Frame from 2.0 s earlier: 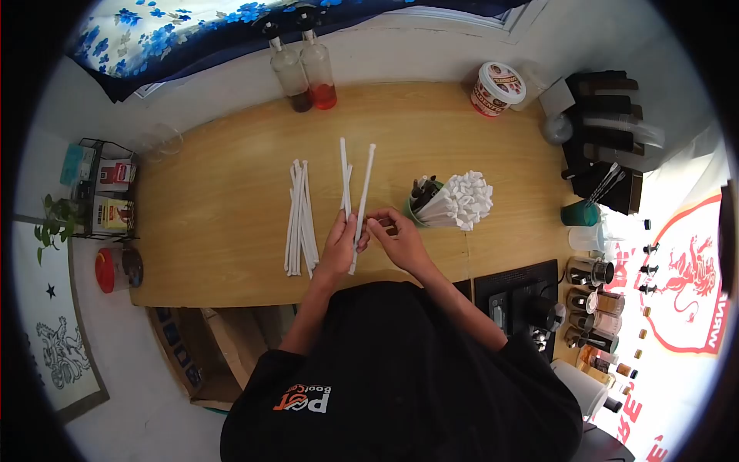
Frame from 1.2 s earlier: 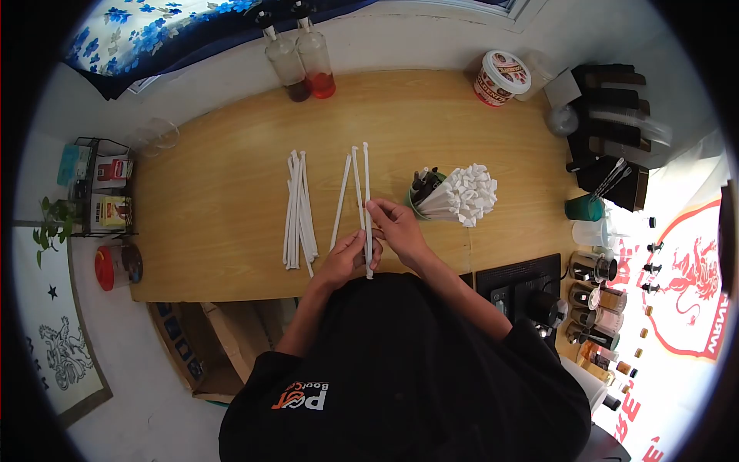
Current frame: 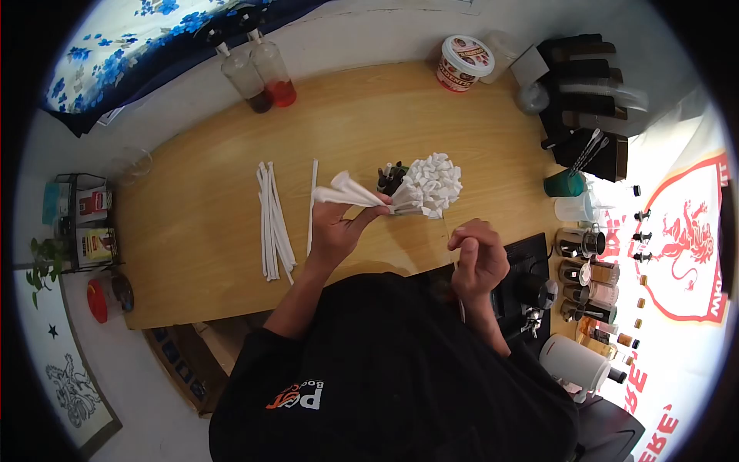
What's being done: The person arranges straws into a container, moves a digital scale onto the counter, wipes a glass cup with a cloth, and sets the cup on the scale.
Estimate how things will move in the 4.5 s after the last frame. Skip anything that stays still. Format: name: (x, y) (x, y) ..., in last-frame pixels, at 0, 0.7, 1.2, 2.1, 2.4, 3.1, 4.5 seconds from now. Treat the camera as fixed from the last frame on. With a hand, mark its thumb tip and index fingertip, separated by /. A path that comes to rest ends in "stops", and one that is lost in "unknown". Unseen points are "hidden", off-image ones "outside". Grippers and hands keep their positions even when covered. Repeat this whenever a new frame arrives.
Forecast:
loose pile of white wrapped straws: (274, 222) (274, 222) (274, 222) (274, 222) (275, 222) (318, 205) (320, 199)
left hand: (381, 209)/(382, 201) (396, 215)/(392, 205) (402, 214)/(391, 188) (345, 210)/(334, 198) (271, 225)/(258, 219) (308, 204)/(309, 203) (319, 210)/(325, 206)
right hand: (463, 239)/(456, 233) (420, 219)/(427, 200) (414, 231)/(451, 180) (432, 217)/(474, 183) (414, 224)/(410, 224) (341, 241)/(343, 227) (333, 241)/(332, 234)

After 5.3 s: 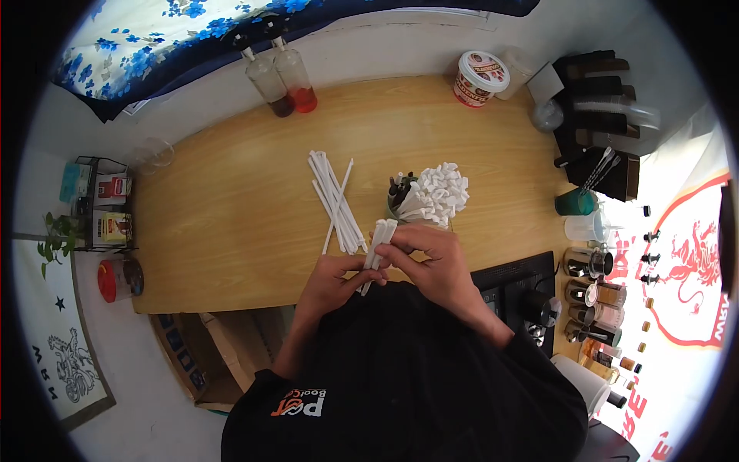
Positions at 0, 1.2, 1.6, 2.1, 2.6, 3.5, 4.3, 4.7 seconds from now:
small bunch of white wrapped straws: (376, 251) (474, 247) (438, 220) hidden hidden hidden hidden hidden
left hand: (375, 271)/(378, 267) (435, 221)/(443, 174) (428, 217)/(443, 169) (431, 235)/(421, 158) (436, 234)/(422, 155) (440, 220)/(434, 174) (427, 225)/(426, 175) (409, 226)/(405, 187)
right hand: (384, 249)/(383, 242) (470, 254)/(476, 236) (431, 233)/(434, 215) (438, 227)/(448, 207) (435, 223)/(444, 200) (427, 220)/(462, 175) (416, 219)/(429, 182) (411, 224)/(435, 174)

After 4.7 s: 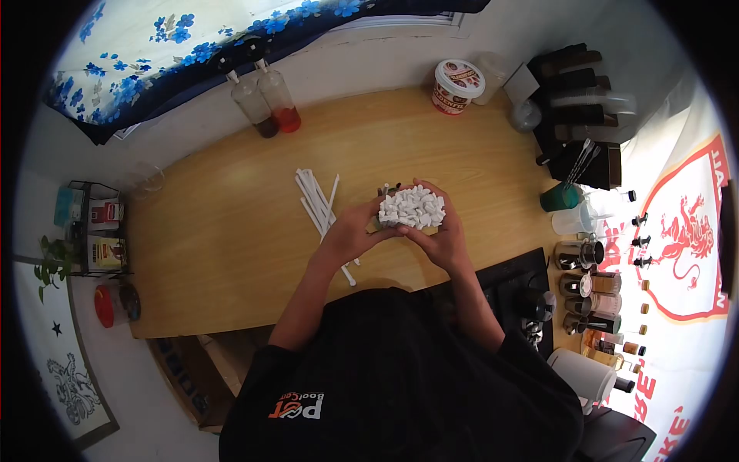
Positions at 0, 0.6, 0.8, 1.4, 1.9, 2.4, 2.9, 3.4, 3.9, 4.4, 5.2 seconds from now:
small bunch of white wrapped straws: hidden hidden hidden hidden (329, 234) (347, 253) (374, 261) (366, 301) (346, 317) (353, 328) (466, 257)
left hand: (397, 235)/(390, 197) (324, 242)/(313, 241) (330, 246)/(318, 248) (327, 239)/(317, 247) (340, 267)/(342, 273) (365, 278)/(369, 279) (386, 298)/(393, 300) (349, 279)/(364, 280) (325, 284)/(339, 292) (353, 307)/(363, 306) (417, 241)/(418, 178)
right hand: (398, 231)/(417, 182) (406, 252)/(407, 251) (391, 261)/(398, 254) (392, 262)/(398, 258) (389, 268)/(392, 264) (387, 308)/(389, 310) (395, 318)/(397, 316) (397, 338)/(404, 341) (371, 333)/(370, 328) (355, 331)/(353, 324) (459, 266)/(459, 254)

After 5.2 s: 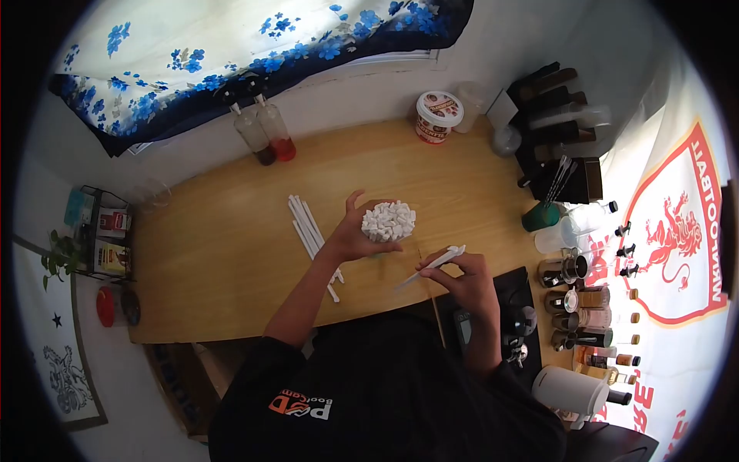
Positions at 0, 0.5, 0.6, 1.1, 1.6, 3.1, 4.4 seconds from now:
small bunch of white wrapped straws: (431, 267) (418, 251) (411, 246) (397, 240) hidden hidden hidden
left hand: (393, 258)/(392, 200) (397, 242)/(374, 193) (399, 238)/(398, 222) (392, 255)/(400, 219) (395, 253)/(400, 218) (310, 249)/(303, 249) (313, 244)/(305, 253)
right hand: (423, 275)/(424, 264) (410, 254)/(408, 241) (404, 252)/(403, 240) (394, 247)/(395, 237) (397, 249)/(404, 220) (382, 273)/(388, 275) (341, 277)/(345, 260)

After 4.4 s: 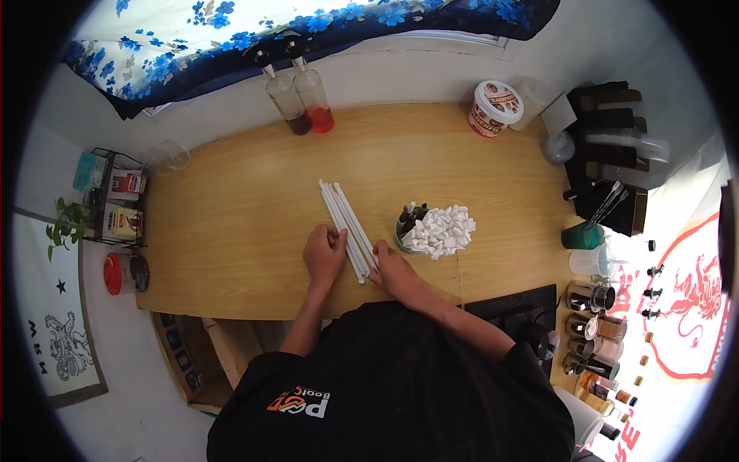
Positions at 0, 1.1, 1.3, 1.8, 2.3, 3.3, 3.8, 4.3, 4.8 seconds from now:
small bunch of white wrapped straws: hidden (353, 233) (352, 234) (348, 227) (348, 235) (346, 252) (386, 247) (404, 259) (422, 258)
left hand: (345, 231)/(334, 240) (353, 231)/(347, 233) (355, 232)/(358, 237) (330, 223)/(341, 233) (341, 227)/(351, 232) (364, 254)/(360, 246) (415, 255)/(411, 241) (422, 260)/(417, 246) (417, 260)/(422, 251)
right hand: (370, 271)/(377, 253) (373, 277)/(383, 269) (369, 277)/(378, 271) (378, 256)/(374, 263) (367, 269)/(364, 281) (407, 296)/(411, 282) (439, 250)/(462, 201) (438, 250)/(457, 203) (435, 273)/(473, 191)

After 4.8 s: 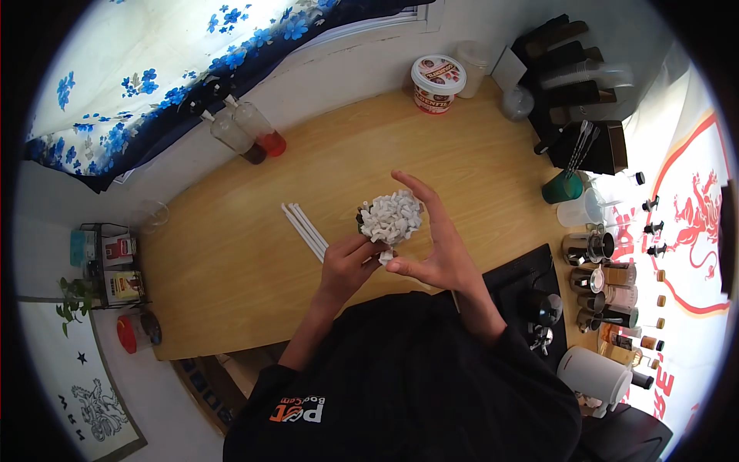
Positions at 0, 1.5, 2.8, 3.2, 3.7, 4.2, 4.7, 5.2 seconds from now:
small bunch of white wrapped straws: hidden hidden (308, 246) (313, 248) (304, 242) (323, 236) (330, 244) (336, 246)
left hand: (382, 257)/(382, 247) (403, 247)/(366, 189) (322, 240)/(304, 227) (315, 244)/(304, 240) (307, 247)/(300, 240) (329, 244)/(331, 239) (334, 254)/(337, 245) (345, 261)/(348, 252)
right hand: (383, 270)/(405, 176) (363, 260)/(375, 200) (444, 207)/(430, 200) (433, 222)/(419, 225) (417, 238)/(409, 243) (358, 281)/(356, 281) (355, 276)/(354, 279) (358, 273)/(358, 278)

